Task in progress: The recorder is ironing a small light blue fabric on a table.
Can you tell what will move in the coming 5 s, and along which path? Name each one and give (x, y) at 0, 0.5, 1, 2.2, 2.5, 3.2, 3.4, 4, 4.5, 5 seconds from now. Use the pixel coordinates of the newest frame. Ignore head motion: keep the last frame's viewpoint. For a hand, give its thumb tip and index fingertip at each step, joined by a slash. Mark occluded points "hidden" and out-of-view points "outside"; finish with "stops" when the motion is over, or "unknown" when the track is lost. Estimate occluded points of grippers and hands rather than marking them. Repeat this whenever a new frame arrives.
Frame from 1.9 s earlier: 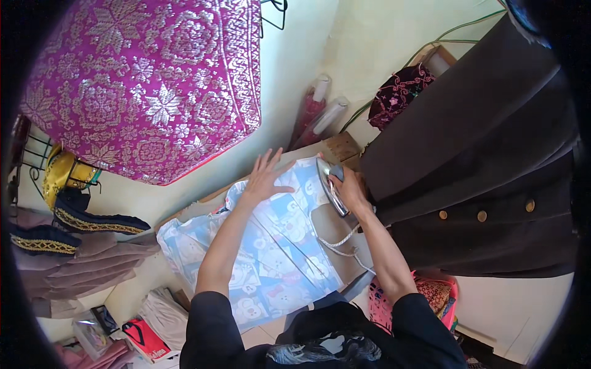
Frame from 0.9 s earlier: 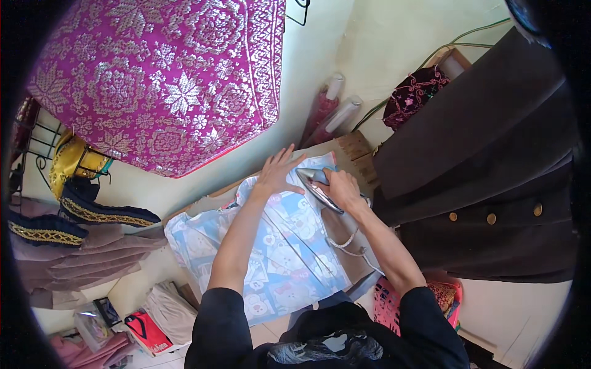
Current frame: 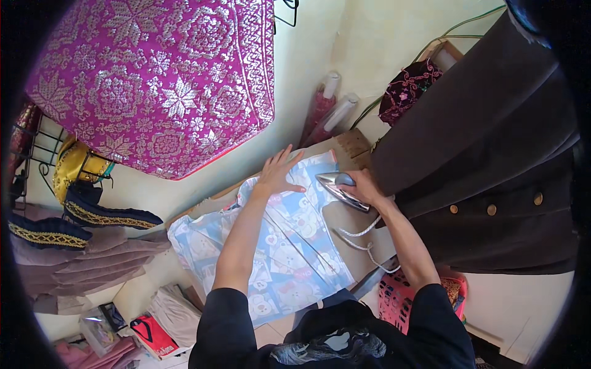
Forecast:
light blue cartoon-print shirt: (272, 240) (272, 240) (273, 239) (272, 240) (270, 239) (263, 252) (263, 252) (263, 252) (258, 248) (248, 259)
clothes iron: (341, 189) (339, 189) (338, 191) (336, 189) (354, 182) (373, 172) (372, 181) (376, 189) stops
left hand: (302, 193)/(302, 152) (296, 177)/(300, 153) (293, 172)/(290, 166) (286, 166)/(282, 162) (288, 166)/(283, 162) (208, 288)/(204, 284) (218, 307)/(213, 303) (207, 271)/(203, 265) (207, 226)/(201, 208) (193, 231)/(189, 219)
right hand: (339, 186)/(342, 178) (337, 190)/(338, 181) (335, 194)/(336, 183) (323, 191)/(329, 183) (342, 175)/(351, 167) (379, 180)/(380, 173) (382, 178)/(383, 171) (377, 198)/(384, 189) (262, 185)/(248, 178) (282, 175)/(281, 170)

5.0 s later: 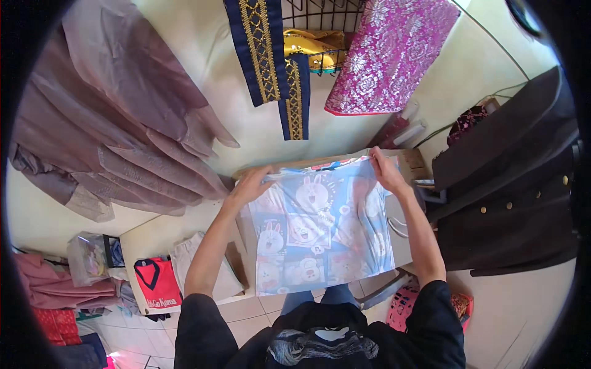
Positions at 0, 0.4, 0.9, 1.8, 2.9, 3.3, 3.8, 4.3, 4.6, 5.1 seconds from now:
light blue cartoon-print shirt: (316, 224) (331, 240) (369, 343) outside outside (344, 359) (361, 310) (335, 228) (334, 223) (332, 230)
left hand: (274, 183)/(274, 172) (270, 193)/(262, 187) (276, 347)/(255, 347) outside (204, 347)/(212, 334) (228, 350)/(232, 329) (190, 251)/(194, 227) (238, 161)/(237, 152) (252, 158)/(251, 150) (257, 169)/(266, 158)
right hand: (373, 161)/(373, 157) (413, 200)/(420, 194) (462, 306)/(463, 300) outside (466, 351)/(473, 330) (451, 328)/(459, 301) (481, 244)/(485, 228) (421, 166)/(423, 153) (403, 158)/(404, 149) (399, 158)/(402, 146)

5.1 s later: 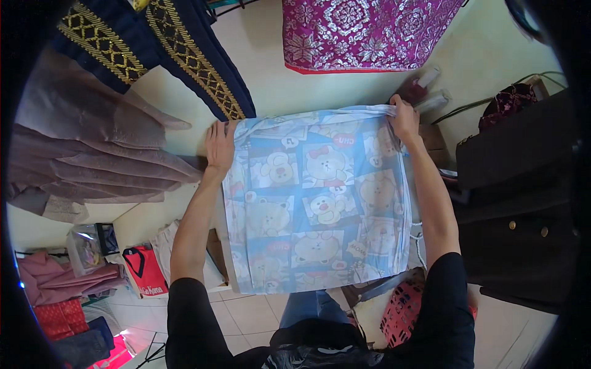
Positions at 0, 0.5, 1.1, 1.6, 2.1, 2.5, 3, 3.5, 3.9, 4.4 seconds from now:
left hand: (226, 137)/(235, 123) (243, 163)/(237, 153) (242, 224)/(231, 219) (239, 249)/(233, 247) (237, 262)/(234, 262) (229, 265)/(227, 267) (233, 269)/(232, 273) (240, 274)/(236, 274) (240, 282)/(238, 279) (294, 251)/(290, 234)
right hand: (392, 116)/(394, 102) (394, 146)/(398, 132) (401, 206)/(410, 201) (425, 224)/(430, 221) (398, 241)/(403, 239) (403, 244)/(406, 244) (400, 248)/(403, 250) (394, 252)/(399, 250) (399, 257)/(398, 256) (357, 243)/(365, 226)

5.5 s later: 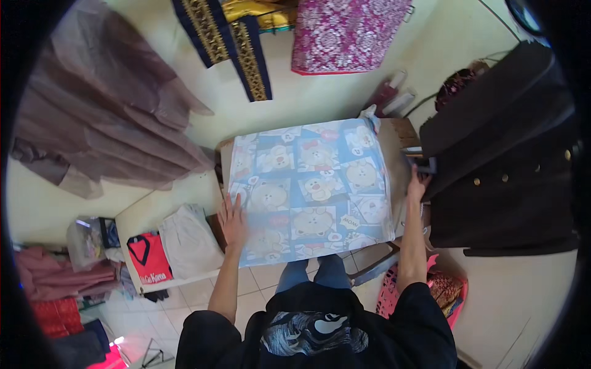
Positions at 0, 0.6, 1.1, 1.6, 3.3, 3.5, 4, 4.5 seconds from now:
light blue cartoon-print shirt: (309, 191) (309, 191) (309, 191) (309, 191) (297, 189) (300, 189) (299, 188) (305, 187)
clothes iron: (420, 162) (388, 178) (342, 198) (353, 193) (286, 215) (283, 210) (270, 214) (271, 212)
left hand: (243, 211)/(237, 196) (289, 215)/(284, 195) (308, 218)/(300, 196) (304, 218)/(297, 197) (230, 236)/(229, 235) (236, 230)/(233, 231) (235, 199)/(230, 200) (232, 191)/(231, 192)
right hand: (416, 166)/(425, 167) (387, 178)/(392, 170) (345, 192)/(353, 187) (355, 188)/(363, 180) (298, 208)/(301, 193) (294, 205)/(296, 191) (284, 206)/(286, 191) (284, 205)/(286, 189)

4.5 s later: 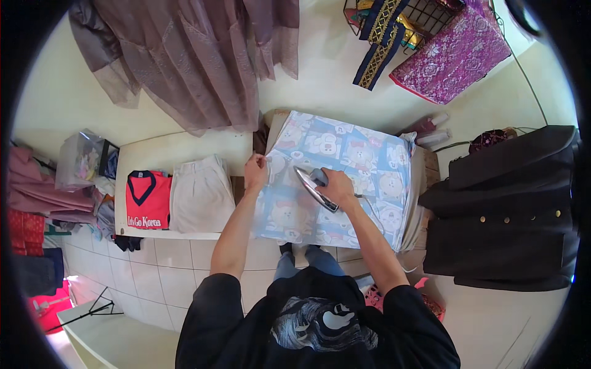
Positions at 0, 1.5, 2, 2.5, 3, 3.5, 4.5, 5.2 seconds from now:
clothes iron: (317, 187) (293, 230) (355, 222) (349, 224) (354, 223) (400, 225) (405, 182) (401, 204)
left hand: (265, 158)/(264, 159) (253, 228)/(251, 228) (243, 221)/(244, 222) (247, 233)/(244, 229) (319, 226)/(314, 197) (319, 232)/(313, 194) (312, 217)/(312, 196) (312, 216)/(311, 195)
right hand: (318, 188)/(324, 174) (298, 233)/(298, 218) (352, 218)/(360, 207) (345, 218)/(352, 207) (346, 220)/(352, 209) (387, 223)/(397, 218) (394, 174)/(399, 174) (390, 203)/(401, 198)

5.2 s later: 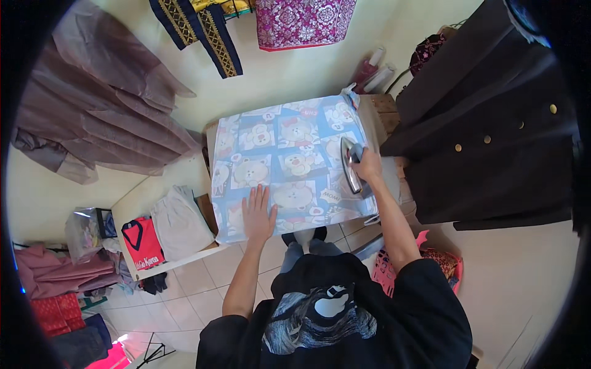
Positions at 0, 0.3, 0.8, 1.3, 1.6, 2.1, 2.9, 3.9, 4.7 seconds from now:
light blue cartoon-print shirt: (288, 168) (288, 168) (288, 168) (288, 168) (288, 168) (288, 168) (292, 179) (291, 155) (305, 192)
clothes iron: (352, 164) (347, 203) (390, 199) (409, 140) (403, 138) (398, 141) (393, 120) (393, 120) hidden
left hand: (274, 207)/(265, 188) (274, 206)/(266, 187) (274, 206)/(266, 187) (263, 216)/(255, 200) (247, 237)/(239, 224) (226, 211)/(225, 202) (235, 120)/(225, 125) (193, 111)/(197, 114) (62, 211)/(71, 195)
right hand: (352, 165)/(363, 155) (350, 207)/(358, 196) (384, 201)/(386, 196) (403, 144)/(402, 140) (399, 141)/(395, 138) (392, 158)/(401, 151) (340, 96)/(354, 91) (392, 68)/(387, 65) (506, 194)/(497, 145)

